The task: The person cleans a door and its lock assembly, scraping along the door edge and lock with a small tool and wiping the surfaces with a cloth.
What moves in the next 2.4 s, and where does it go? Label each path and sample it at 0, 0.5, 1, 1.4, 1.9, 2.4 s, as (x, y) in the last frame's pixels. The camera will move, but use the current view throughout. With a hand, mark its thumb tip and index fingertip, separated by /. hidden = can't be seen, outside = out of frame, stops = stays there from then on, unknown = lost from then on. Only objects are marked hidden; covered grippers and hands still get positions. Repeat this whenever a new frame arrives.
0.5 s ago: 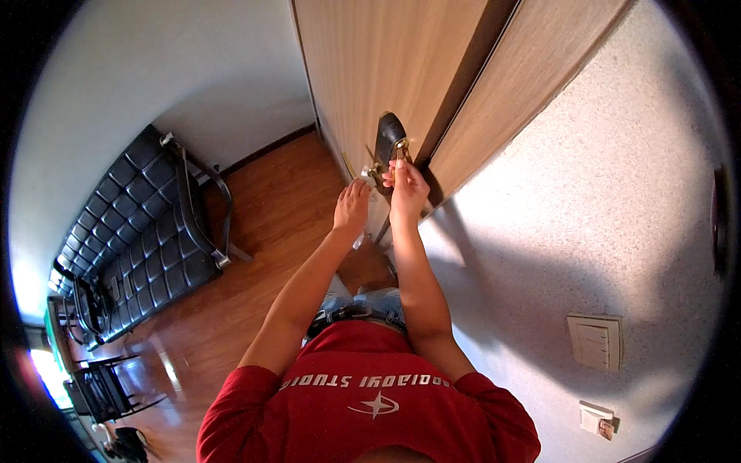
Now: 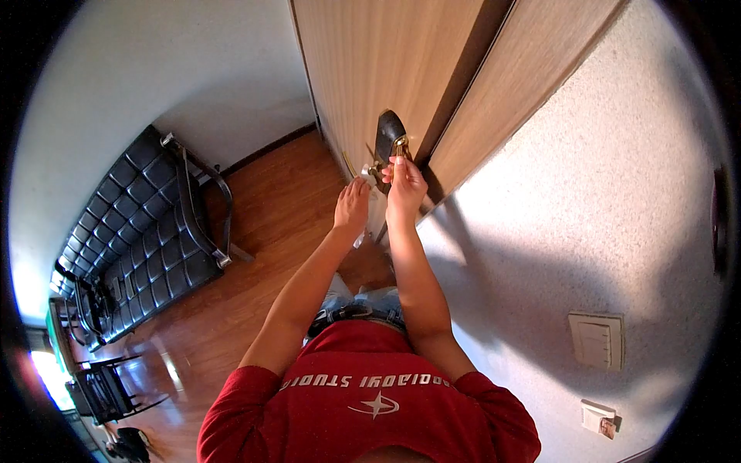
white cloth: (369, 199) (370, 200) (371, 200) (371, 199) (387, 138) (372, 182)
left hand: (364, 197)/(367, 184) (364, 198)/(367, 186) (365, 197)/(367, 185) (361, 198)/(365, 186) (396, 164)/(408, 144) (378, 202)/(388, 185)
right hand: (398, 158)/(390, 158) (400, 162)/(392, 162) (401, 158)/(392, 158) (401, 162)/(393, 164) (411, 177)/(403, 176) (418, 182)/(409, 180)

